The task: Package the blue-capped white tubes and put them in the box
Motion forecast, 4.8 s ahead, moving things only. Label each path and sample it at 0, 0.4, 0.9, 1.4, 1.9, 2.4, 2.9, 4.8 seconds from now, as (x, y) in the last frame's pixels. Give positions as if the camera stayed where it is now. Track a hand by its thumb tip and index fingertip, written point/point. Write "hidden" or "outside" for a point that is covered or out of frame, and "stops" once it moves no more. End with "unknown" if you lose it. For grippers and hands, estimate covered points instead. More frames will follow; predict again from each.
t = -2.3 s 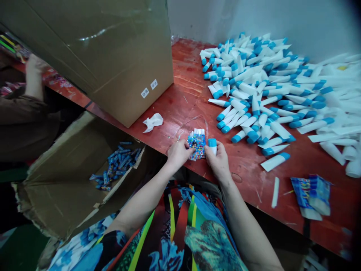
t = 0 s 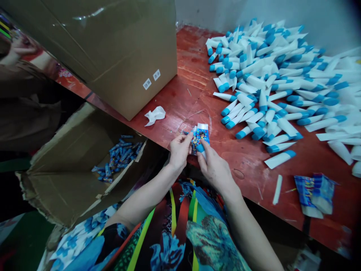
blue-capped white tube: (202, 152) (203, 152) (204, 154) (203, 152) (204, 149) (201, 146) (201, 145) (228, 147)
blue-capped white tube: (244, 132) (244, 132) (244, 132) (244, 132) (244, 132) (244, 132) (244, 132) (212, 137)
colorful printed blue sleeve: (196, 140) (196, 140) (196, 140) (195, 139) (192, 133) (199, 143) (201, 148) (228, 149)
left hand: (194, 131)/(190, 142) (192, 129)/(189, 141) (193, 131)/(190, 143) (198, 134)/(195, 146) (204, 138)/(200, 152) (200, 131)/(198, 143) (208, 142)/(204, 151) (201, 137)/(196, 144)
right hand: (198, 153)/(199, 140) (197, 153)/(199, 140) (198, 155)/(199, 142) (198, 153)/(200, 140) (205, 153)/(205, 143) (202, 158)/(201, 144) (205, 154)/(205, 149) (199, 138)/(205, 135)

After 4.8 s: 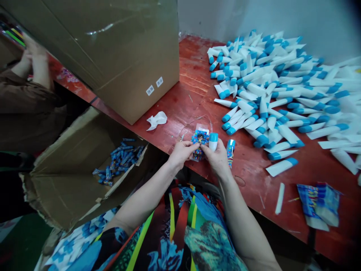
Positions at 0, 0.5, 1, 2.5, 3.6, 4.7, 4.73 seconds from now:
blue-capped white tube: (213, 143) (213, 141) (206, 153) (204, 154) (203, 155) (200, 150) (200, 150)
colorful printed blue sleeve: (199, 143) (200, 141) (195, 145) (194, 136) (191, 136) (200, 150) (200, 150)
left hand: (202, 143)/(197, 149) (201, 135)/(197, 148) (194, 133)/(189, 144) (203, 139)/(198, 152) (201, 142)/(197, 154) (203, 143)/(198, 150) (203, 143)/(199, 150)
right hand: (200, 143)/(206, 141) (203, 140)/(207, 140) (205, 149)/(203, 141) (197, 152)/(201, 143) (196, 153)/(202, 144) (200, 163)/(202, 152) (201, 162)/(203, 153)

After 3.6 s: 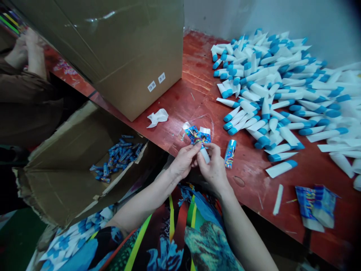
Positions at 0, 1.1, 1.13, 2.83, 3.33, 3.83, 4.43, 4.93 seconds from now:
blue-capped white tube: (205, 154) (202, 149) (202, 149) (220, 146) stops
blue-capped white tube: (281, 169) (281, 169) (281, 169) (229, 146) (217, 141) (210, 147) (204, 152) (206, 152)
colorful printed blue sleeve: (193, 135) (202, 149) (202, 149) (219, 150) stops
left hand: (203, 141)/(198, 154) (205, 142)/(200, 149) (205, 143)/(200, 150) (202, 137)/(195, 147) (204, 137)/(199, 147) (196, 133)/(190, 143) (200, 133)/(194, 145) (207, 140)/(200, 150)
right hand: (198, 152)/(203, 144) (201, 163)/(203, 152) (202, 162)/(204, 153) (217, 145)/(221, 143) (203, 142)/(207, 138) unknown

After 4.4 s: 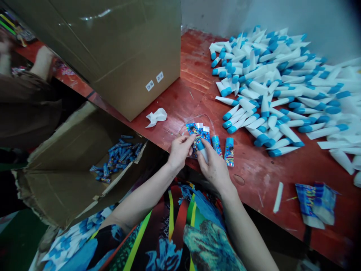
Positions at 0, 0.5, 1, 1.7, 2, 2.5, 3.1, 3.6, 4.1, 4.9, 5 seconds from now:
blue-capped white tube: (203, 151) (205, 151) (203, 150) (205, 147) (202, 147) (219, 149) (241, 160) stops
blue-capped white tube: (237, 124) (237, 124) (237, 124) (237, 124) (237, 124) (237, 124) (240, 123) (254, 126) (213, 140) (207, 154) (207, 154)
colorful printed blue sleeve: (195, 136) (197, 134) (198, 143) (204, 148) (202, 149) (219, 153) (242, 163) stops
left hand: (199, 132)/(193, 144) (206, 138)/(199, 149) (203, 136)/(198, 144) (210, 142)/(204, 151) (208, 143)/(204, 151) (219, 153)/(213, 157) (196, 138)/(192, 143) (195, 133)/(191, 140) (203, 137)/(195, 147) (193, 130)/(188, 140) (194, 130)/(188, 141)
right hand: (198, 152)/(200, 138) (198, 152)/(203, 143) (203, 157)/(203, 142) (202, 153)/(202, 146) (203, 157)/(201, 144) (223, 161)/(220, 156) (246, 136)/(239, 128) (238, 128)/(243, 119) (199, 140)/(207, 134) (204, 149)/(200, 144) (200, 153)/(201, 145)

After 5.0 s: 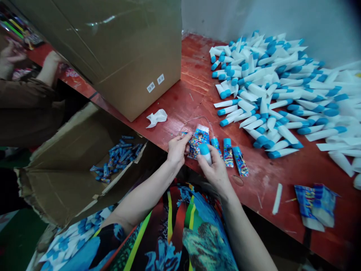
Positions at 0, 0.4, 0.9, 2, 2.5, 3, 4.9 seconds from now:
blue-capped white tube: (228, 152) (228, 152) (228, 152) (228, 152) (228, 152) (228, 152) (244, 146)
blue-capped white tube: (216, 146) (216, 146) (216, 146) (216, 146) (216, 146) (216, 146) (231, 144)
blue-capped white tube: (240, 161) (240, 161) (240, 161) (240, 161) (240, 161) (240, 161) (256, 156)
blue-capped white tube: (206, 154) (200, 150) hidden (203, 154) (202, 151) (202, 148) (234, 156)
colorful printed blue sleeve: (228, 155) (228, 155) (228, 155) (228, 155) (228, 155) (228, 155) (246, 150)
colorful printed blue sleeve: (217, 148) (217, 148) (217, 148) (217, 148) (217, 148) (217, 148) (232, 146)
colorful printed blue sleeve: (240, 163) (240, 163) (240, 163) (240, 163) (240, 163) (240, 163) (256, 159)
colorful printed blue sleeve: (197, 142) (199, 139) (198, 141) (196, 142) (195, 139) (202, 146) (232, 159)
left hand: (193, 131)/(188, 142) (197, 133)/(190, 145) (194, 135)/(189, 146) (193, 134)/(188, 144) (204, 139)/(197, 151) (207, 146)/(202, 157) (234, 166)/(232, 156)

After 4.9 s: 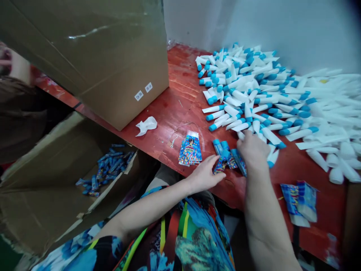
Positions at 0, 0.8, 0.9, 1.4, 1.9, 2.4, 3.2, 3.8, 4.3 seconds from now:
blue-capped white tube: (219, 149) hidden hidden hidden (229, 151) stops
blue-capped white tube: (241, 136) (209, 141) (215, 138) (223, 150) (202, 149) (206, 147) (204, 158) (193, 157) (196, 158)
colorful printed blue sleeve: (219, 151) hidden hidden hidden (230, 153) stops
colorful printed blue sleeve: (221, 163) hidden hidden hidden (229, 167) stops
left hand: (223, 171)/(221, 160) (188, 146)/(184, 149) (188, 146)/(183, 149) (183, 146)/(179, 154) (186, 142)/(183, 149) (194, 145)/(186, 154) (188, 141)/(185, 150) (189, 139)/(185, 150) (186, 141)/(182, 152)
right hand: (243, 139)/(243, 134) (207, 148)/(206, 139) (214, 146)/(214, 137) (219, 145)/(219, 144) (190, 147)/(194, 147) (193, 148)/(200, 140) (202, 153)/(199, 146) (191, 161)/(190, 147) (193, 160)/(195, 147)

